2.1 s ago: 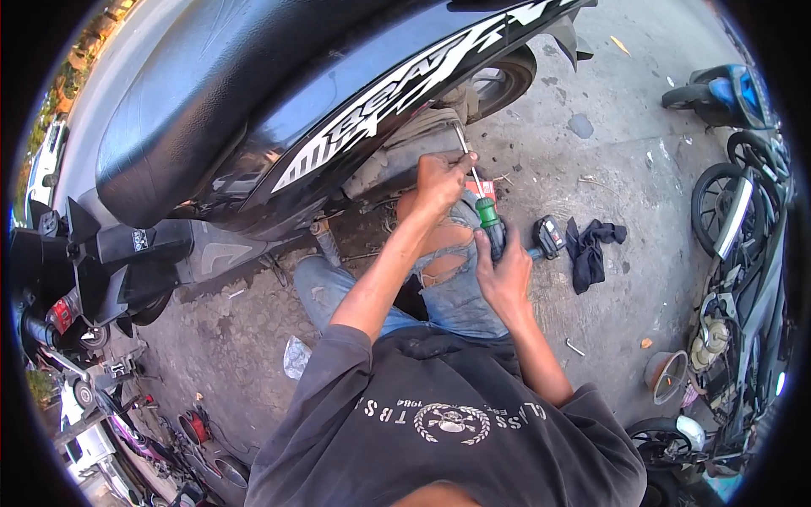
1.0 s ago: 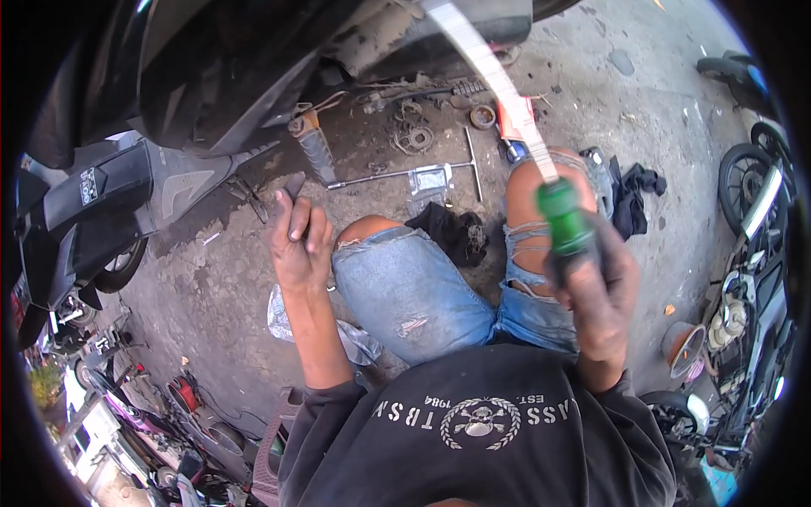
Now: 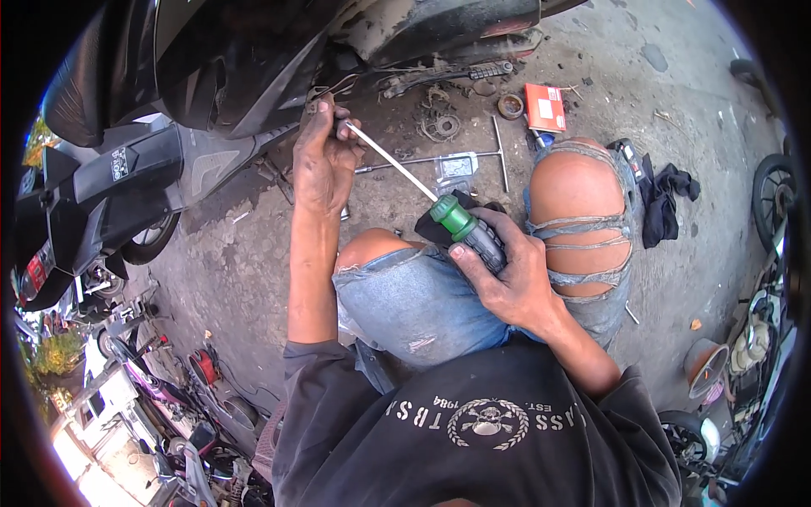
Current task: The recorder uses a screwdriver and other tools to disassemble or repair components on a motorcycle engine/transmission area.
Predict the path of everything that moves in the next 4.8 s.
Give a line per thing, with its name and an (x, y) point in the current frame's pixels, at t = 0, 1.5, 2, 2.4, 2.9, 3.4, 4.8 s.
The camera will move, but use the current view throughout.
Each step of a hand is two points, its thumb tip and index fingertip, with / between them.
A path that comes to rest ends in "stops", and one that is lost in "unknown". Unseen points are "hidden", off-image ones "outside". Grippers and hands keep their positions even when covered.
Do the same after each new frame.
green-handled screwdriver: (441, 207) (400, 193) (389, 188) (385, 163) (379, 139) (373, 127) (363, 128)
left hand: (320, 105)/(339, 111) (340, 100)/(351, 96) (336, 94)/(342, 97) (356, 88)/(357, 85) (357, 85)/(359, 82) (348, 84)/(354, 82) (385, 124)/(350, 113)
right hand: (459, 250)/(475, 213) (415, 226)/(424, 204) (397, 223)/(409, 200) (390, 200)/(405, 177) (386, 174)/(402, 154) (379, 162)/(397, 143) (391, 182)/(385, 187)

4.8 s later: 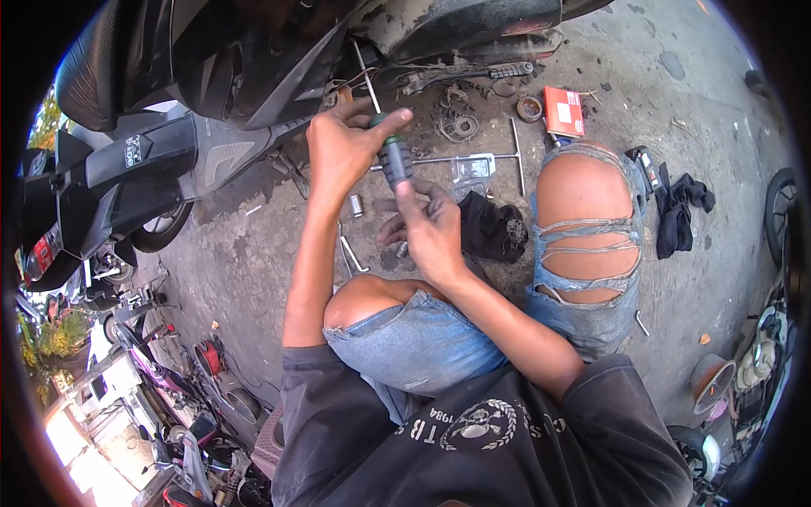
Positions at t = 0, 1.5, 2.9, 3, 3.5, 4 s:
left hand: (404, 119)/(369, 108) (401, 111)/(377, 119) (379, 95)/(395, 95) (384, 92)/(397, 95) (377, 83)/(382, 88) (374, 81)/(388, 93)
right hand: (408, 178)/(401, 184) (411, 157)/(384, 174) (415, 144)/(380, 168) (421, 140)/(384, 160) (406, 134)/(370, 161) (409, 134)/(371, 162)

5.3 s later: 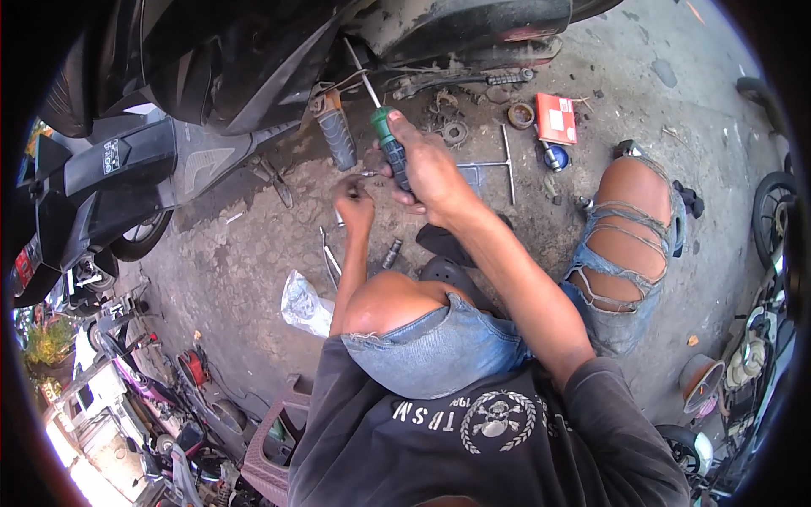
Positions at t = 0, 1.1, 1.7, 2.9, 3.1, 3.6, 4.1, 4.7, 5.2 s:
green-handled screwdriver: (381, 117) (458, 77) (432, 138) (438, 168) (432, 169) (423, 149) (436, 131) (440, 116) (461, 98)
left hand: (362, 183)/(358, 176) (321, 214)/(314, 201) (375, 92)/(364, 88) (407, 67)/(401, 64) (410, 67)/(405, 66) (394, 41)/(388, 42) (411, 29)/(414, 26) (408, 31)/(412, 28) (417, 33)/(435, 39)
right hand: (398, 112)/(379, 151) (447, 92)/(425, 69) (429, 142)/(427, 144) (440, 167)/(438, 184) (433, 169)/(434, 186) (439, 144)/(426, 171) (457, 124)/(442, 155) (477, 108)/(457, 143) (526, 81)/(492, 87)

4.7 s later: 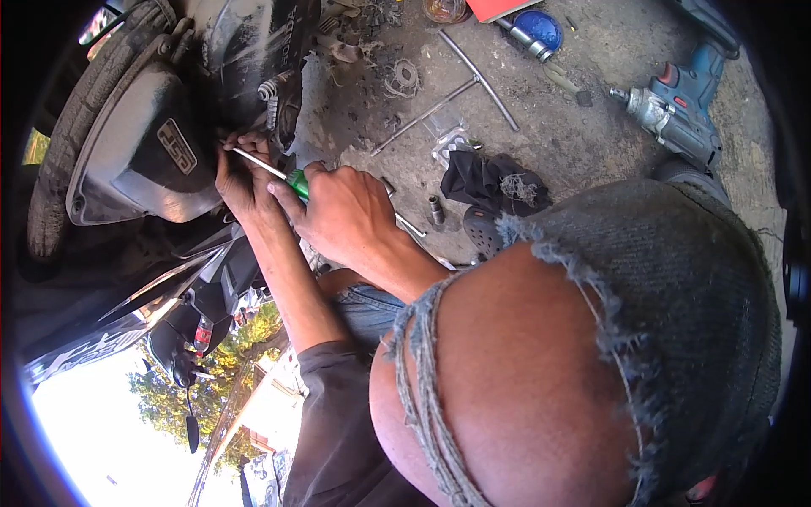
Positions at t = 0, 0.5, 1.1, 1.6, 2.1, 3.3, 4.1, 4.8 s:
green-handled screwdriver: (293, 180) (264, 192) (276, 184) (291, 167) (292, 163) (307, 146) (291, 155) (299, 152)
left hand: (215, 150)/(218, 135) (210, 168)/(225, 139) (234, 134)/(251, 114) (250, 137)/(271, 118) (256, 127)/(280, 105) (266, 108)/(291, 99) (247, 127)/(270, 110) (247, 118)/(270, 103)
right hand: (278, 187)/(319, 193) (233, 185)/(265, 157) (312, 253)/(302, 225) (333, 221)/(350, 191) (345, 201)/(338, 224) (327, 200)/(362, 178) (326, 177)/(329, 198) (307, 195)/(347, 154)

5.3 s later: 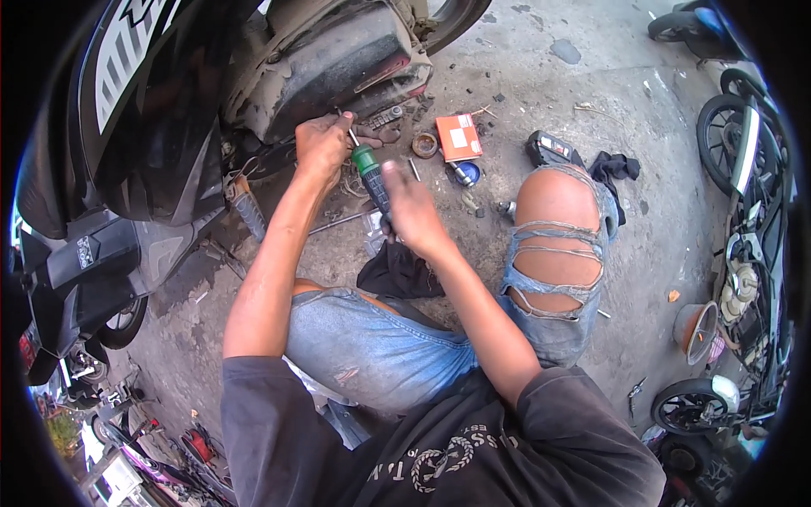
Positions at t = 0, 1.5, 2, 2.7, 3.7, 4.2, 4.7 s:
right hand: (383, 170)/(370, 184) (379, 183)/(388, 190) (388, 176)/(358, 196) (389, 173)/(369, 193) (394, 160)/(377, 184) (377, 166)/(387, 168) (367, 159)/(385, 173)

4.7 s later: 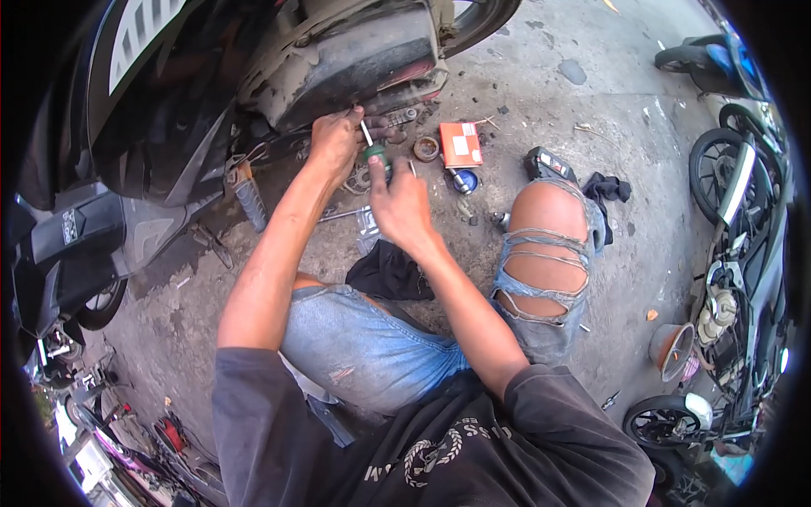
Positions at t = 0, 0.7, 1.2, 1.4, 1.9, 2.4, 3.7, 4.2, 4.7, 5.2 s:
green-handled screwdriver: (374, 152) (336, 222) (341, 267) stops
small round grease tub: (426, 148) (426, 148) (426, 148) (426, 148) (422, 155) (396, 190) hidden (357, 251) (361, 283) hidden
blue plastic lid: (465, 180) (465, 180) (465, 180) (465, 180) (480, 169) (407, 177) hidden (374, 248) (391, 292) (369, 289)
left hand: (361, 106)/(373, 111) (350, 179)/(357, 190) (375, 229)/(369, 218) (411, 183)/(396, 162) (433, 167)/(416, 148) (385, 187)/(402, 168) (357, 251)/(373, 219) (352, 235)/(376, 222) (379, 307)/(388, 272) (391, 304)/(355, 247)
right hand: (374, 162)/(388, 177) (492, 178)/(494, 163) (466, 203)/(468, 170) (471, 203)/(470, 171) (483, 187)/(491, 158) (427, 188)/(403, 162) (368, 312)/(311, 289) (457, 176)/(450, 148) (418, 278)/(426, 191) (366, 299)/(331, 209)

